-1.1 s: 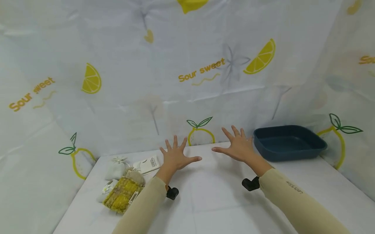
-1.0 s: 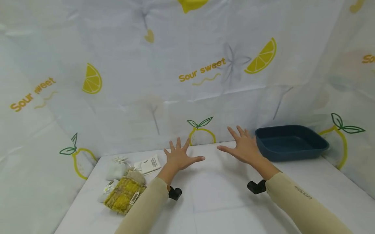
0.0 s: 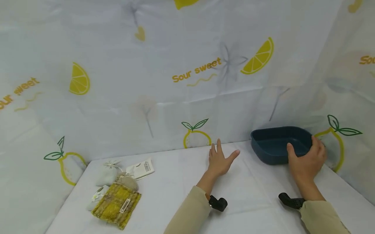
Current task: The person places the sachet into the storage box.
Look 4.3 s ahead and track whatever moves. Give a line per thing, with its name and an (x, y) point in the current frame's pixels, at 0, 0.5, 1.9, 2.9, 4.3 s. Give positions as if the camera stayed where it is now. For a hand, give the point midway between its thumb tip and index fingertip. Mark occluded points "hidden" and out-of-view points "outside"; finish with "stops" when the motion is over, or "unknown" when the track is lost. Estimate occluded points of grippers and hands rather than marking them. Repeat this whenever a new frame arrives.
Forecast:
dark blue plastic storage box: (282, 145) (282, 145) (283, 146) (262, 150) (219, 154)
left hand: (233, 146) (253, 146) (262, 144) (239, 146) (196, 154)
right hand: (306, 140) (322, 148) (321, 151) (296, 146) (244, 152)

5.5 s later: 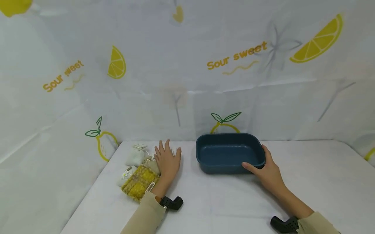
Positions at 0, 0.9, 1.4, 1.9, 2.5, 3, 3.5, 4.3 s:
flat white paper sachet: hidden (177, 155) (177, 151) (178, 152) (181, 149) (188, 141) (205, 137) (214, 142)
left hand: (180, 144) (181, 149) (182, 147) (184, 146) (190, 145) (198, 137) (214, 134) (223, 142)

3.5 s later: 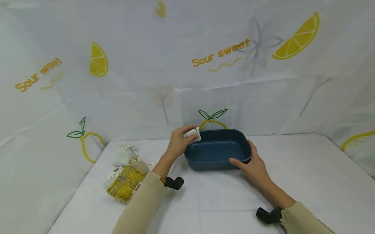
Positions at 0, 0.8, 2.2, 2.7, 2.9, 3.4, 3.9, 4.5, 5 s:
flat white paper sachet: (193, 135) (202, 139) (207, 154) stops
yellow plaid fabric sachet: (125, 184) (125, 184) (125, 184) (125, 184) (125, 184) (125, 184) (140, 184) stops
left hand: (202, 131) (211, 139) (192, 137) (161, 153) (148, 162) (146, 179) (145, 175) (144, 176) (141, 174)

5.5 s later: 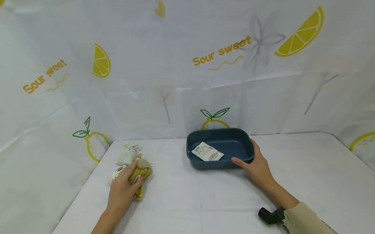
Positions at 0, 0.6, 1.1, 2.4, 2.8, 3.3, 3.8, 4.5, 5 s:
yellow plaid fabric sachet: (138, 178) (146, 172) (161, 162) (210, 142) (214, 143) (217, 148) (217, 150) (208, 148) (208, 148)
left hand: (144, 170) (152, 162) (168, 150) (217, 134) (222, 136) (225, 143) (225, 146) (208, 144) (177, 143)

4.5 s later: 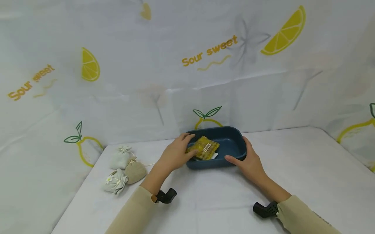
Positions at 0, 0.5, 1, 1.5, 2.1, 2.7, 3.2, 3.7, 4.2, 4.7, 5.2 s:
beige drawstring sachet: (135, 171) (135, 171) (135, 171) (135, 171) (135, 171) (140, 167) (147, 164) (147, 164) (146, 163) (147, 160) (157, 148)
left hand: (200, 144) (170, 143) (148, 141) (149, 150) (151, 161) (151, 164) (160, 162) (160, 162) (159, 164) (159, 160) (171, 147)

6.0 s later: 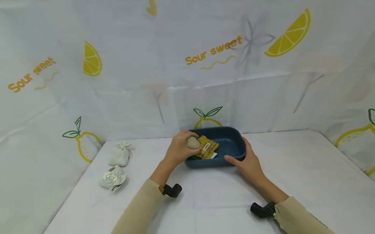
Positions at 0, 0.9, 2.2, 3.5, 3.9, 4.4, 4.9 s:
beige drawstring sachet: (193, 142) (199, 150) (193, 151) stops
left hand: (204, 144) (211, 153) (199, 151) (139, 160) (131, 164) (128, 169) (130, 174)

